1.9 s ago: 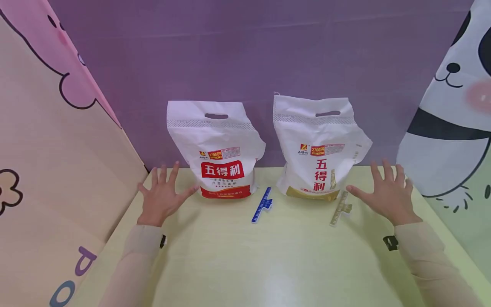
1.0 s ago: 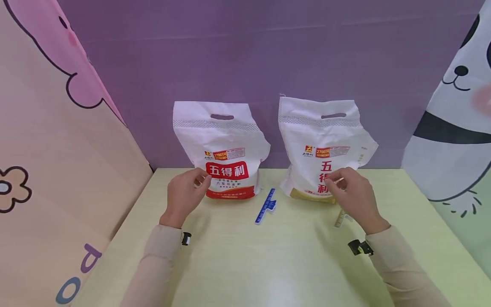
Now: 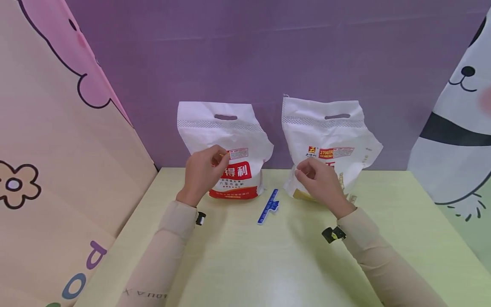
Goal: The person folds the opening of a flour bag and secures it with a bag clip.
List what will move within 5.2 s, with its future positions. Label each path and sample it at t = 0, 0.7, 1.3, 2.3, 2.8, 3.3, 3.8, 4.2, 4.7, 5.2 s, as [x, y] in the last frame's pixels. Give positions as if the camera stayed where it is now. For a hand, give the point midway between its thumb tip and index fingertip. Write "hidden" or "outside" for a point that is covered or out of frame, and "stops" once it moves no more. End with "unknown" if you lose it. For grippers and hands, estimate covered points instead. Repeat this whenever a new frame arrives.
left hand: [223, 157] [228, 147] [226, 136] [229, 113] [233, 108] [237, 108] stops
right hand: [289, 171] [281, 165] [275, 159] [263, 148] [261, 148] stops

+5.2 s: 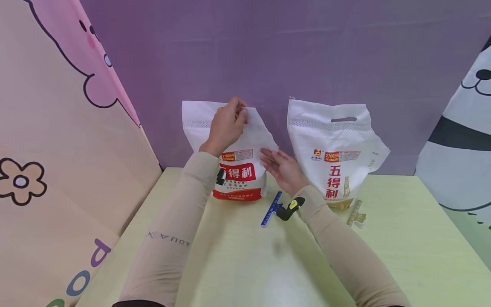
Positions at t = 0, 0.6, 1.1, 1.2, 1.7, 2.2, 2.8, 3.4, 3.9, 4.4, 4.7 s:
left hand: [242, 111] [239, 112] [239, 112] [239, 113] [239, 113] [244, 116] [242, 117] [238, 120] stops

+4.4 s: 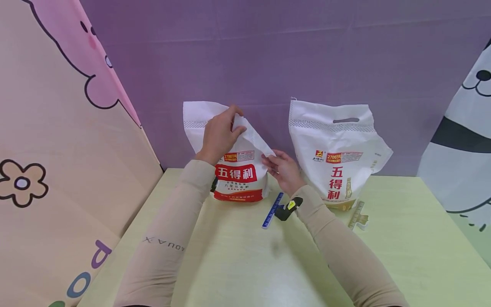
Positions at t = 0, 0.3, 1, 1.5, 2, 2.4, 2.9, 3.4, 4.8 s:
right hand: [262, 153] [262, 154] [263, 153] [263, 153] [256, 148] [252, 141] [252, 142] [252, 143] [261, 153]

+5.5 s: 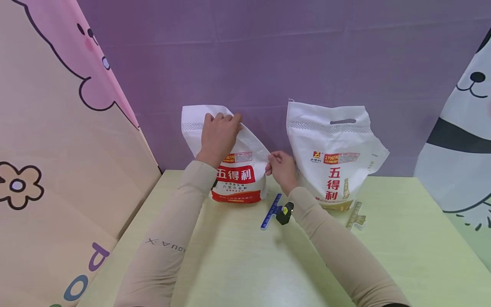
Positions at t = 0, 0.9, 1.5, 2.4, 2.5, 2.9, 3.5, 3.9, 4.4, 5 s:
right hand: [261, 156] [262, 157] [264, 160] [267, 167] [267, 170] [273, 181] [277, 202] [275, 207] stops

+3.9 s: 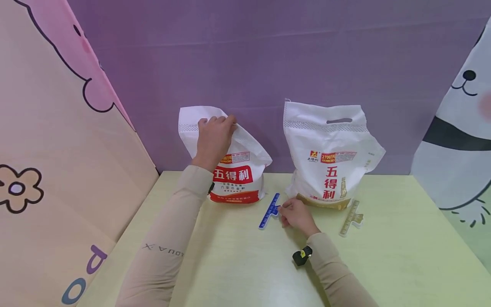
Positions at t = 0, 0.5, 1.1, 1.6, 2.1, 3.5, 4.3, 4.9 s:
blue bag clip: [270, 211] [270, 211] [271, 211] [271, 210] [269, 205] [272, 188] stops
right hand: [273, 208] [272, 211] [271, 211] [272, 210] [270, 205] [272, 186] stops

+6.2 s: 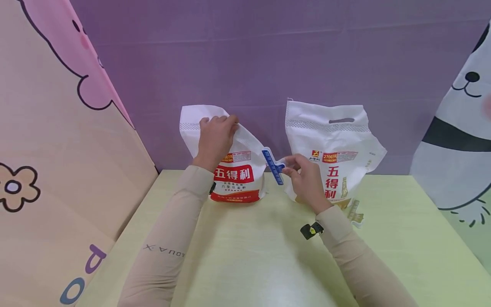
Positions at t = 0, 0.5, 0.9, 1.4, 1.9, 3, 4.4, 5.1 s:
blue bag clip: [274, 167] [272, 160] [271, 155] [269, 150] [267, 146] [261, 143] [257, 143] [255, 144]
right hand: [275, 164] [273, 157] [272, 151] [271, 144] [268, 140] [265, 138] [258, 137] [259, 139]

